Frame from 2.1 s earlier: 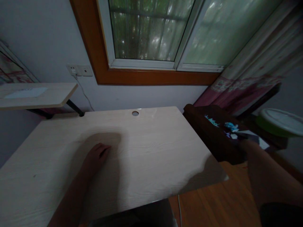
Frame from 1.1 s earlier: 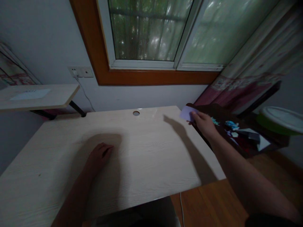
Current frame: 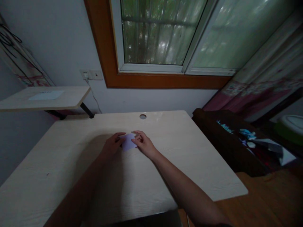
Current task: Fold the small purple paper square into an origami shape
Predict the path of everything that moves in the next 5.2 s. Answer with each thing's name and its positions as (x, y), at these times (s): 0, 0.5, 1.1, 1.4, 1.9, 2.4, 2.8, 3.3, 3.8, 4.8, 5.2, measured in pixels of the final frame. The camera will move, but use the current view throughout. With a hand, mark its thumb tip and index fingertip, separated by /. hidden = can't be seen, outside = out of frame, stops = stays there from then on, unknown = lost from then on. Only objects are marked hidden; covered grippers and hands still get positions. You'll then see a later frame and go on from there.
small purple paper square: (129, 141) (129, 139) (127, 135) (128, 136) (128, 136) (130, 135) (130, 136) (128, 134) (129, 135) (129, 143) (129, 144)
left hand: (124, 138)/(125, 134) (124, 137)/(125, 133) (121, 135)/(121, 129) (123, 135)/(123, 130) (122, 136)/(124, 130) (121, 135)/(122, 129) (123, 141)/(127, 135) (125, 140)/(126, 136) (126, 140)/(124, 140) (126, 142)/(127, 137) (127, 142)/(126, 141)
right hand: (134, 140)/(134, 133) (134, 137)/(135, 130) (135, 134)/(135, 129) (134, 136)/(132, 132) (136, 135)/(134, 134) (139, 134)/(139, 130) (137, 134)/(137, 131) (133, 139)/(130, 136) (132, 137)/(132, 139) (130, 141)/(131, 140) (130, 140)/(130, 136)

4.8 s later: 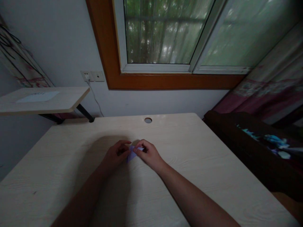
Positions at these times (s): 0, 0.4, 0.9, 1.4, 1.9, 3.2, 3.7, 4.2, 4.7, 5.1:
small purple paper square: (133, 152) (134, 153) (134, 147) (134, 147) (134, 147) (134, 148) (133, 146) (134, 148) stops
left hand: (130, 151)/(130, 144) (130, 151)/(130, 149) (130, 149)/(128, 145) (128, 147)/(128, 147) (130, 151)/(129, 156) (133, 155)/(132, 157) (131, 152)/(130, 155) (130, 155)/(130, 157) (131, 152)/(130, 158) (135, 156)/(131, 158)
right hand: (134, 150)/(136, 149) (134, 149)/(134, 144) (135, 149)/(137, 136) (135, 149)/(137, 137) (136, 148)/(138, 136) (136, 147)/(138, 147) (136, 148)/(136, 142) (136, 148)/(135, 143) (137, 147)/(136, 143) (136, 147)/(139, 146)

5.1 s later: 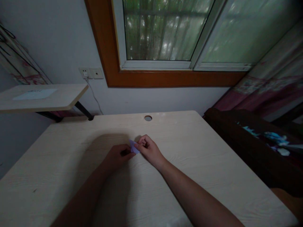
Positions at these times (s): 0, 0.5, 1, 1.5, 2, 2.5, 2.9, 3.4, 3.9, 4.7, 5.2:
small purple paper square: (134, 147) (133, 146) (133, 147) (131, 146) (126, 142) (128, 142) (130, 141) (131, 139) (132, 140) (133, 144) (133, 147)
left hand: (134, 154)/(130, 156) (132, 152)/(131, 154) (130, 149)/(127, 153) (126, 147)/(125, 150) (122, 139)/(121, 143) (122, 140)/(121, 143) (122, 140)/(121, 143) (125, 147)/(127, 142) (129, 147)/(129, 147) (131, 149)/(131, 139) (131, 149)/(133, 141)
right hand: (136, 145)/(139, 144) (135, 146)/(138, 141) (134, 149)/(134, 135) (135, 153)/(129, 140) (135, 156)/(130, 137) (136, 148)/(132, 140) (135, 148)/(131, 143) (136, 145)/(134, 143) (135, 145)/(135, 148) (135, 145)/(137, 146) (135, 145)/(138, 145)

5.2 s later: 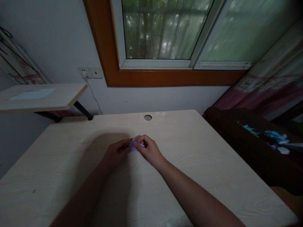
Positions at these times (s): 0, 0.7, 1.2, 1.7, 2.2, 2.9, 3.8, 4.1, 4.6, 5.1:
small purple paper square: (133, 146) (131, 150) (131, 152) (133, 149) (134, 150) (136, 153) stops
left hand: (130, 148)/(132, 140) (129, 145)/(127, 144) (130, 146)/(127, 143) (130, 147)/(131, 147) stops

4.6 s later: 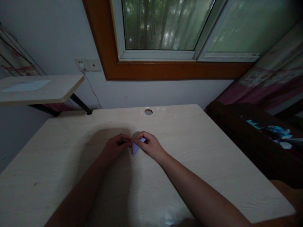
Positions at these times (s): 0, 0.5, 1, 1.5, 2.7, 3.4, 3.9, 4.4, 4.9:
left hand: (131, 144)/(130, 140) (131, 144)/(131, 141) (131, 143)/(131, 145) (131, 142)/(130, 144) (129, 142)/(131, 139) (130, 143)/(131, 140) (130, 143)/(131, 140) (132, 144)/(130, 146) (130, 143)/(128, 146)
right hand: (135, 141)/(136, 141) (135, 141)/(136, 141) (135, 142)/(136, 141) (135, 141)/(136, 135) (135, 142)/(136, 132) (135, 143)/(137, 132) (135, 142)/(137, 132) (134, 143)/(136, 133) (140, 136)/(145, 128)

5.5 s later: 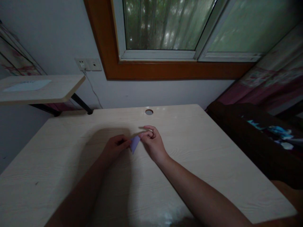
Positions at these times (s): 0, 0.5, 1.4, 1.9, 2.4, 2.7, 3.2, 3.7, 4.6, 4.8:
small purple paper square: (135, 143) (134, 141) (135, 140) (133, 139) (130, 135) (133, 138) (133, 137) (135, 139) (134, 141) (134, 144)
left hand: (131, 142)/(129, 146) (130, 140)/(128, 144) (130, 140)/(128, 144) (128, 139)/(127, 143) (125, 135)/(124, 139) (128, 138)/(127, 142) (127, 137)/(127, 140) (130, 139)/(129, 142) (132, 142)/(130, 145) (132, 144)/(129, 149)
right hand: (140, 136)/(145, 128) (141, 134)/(143, 128) (135, 140)/(139, 130) (134, 141)/(139, 129) (132, 146)/(136, 132) (135, 140)/(138, 131) (134, 142)/(138, 131) (135, 141)/(139, 130) (135, 140)/(139, 132) (136, 139)/(140, 131)

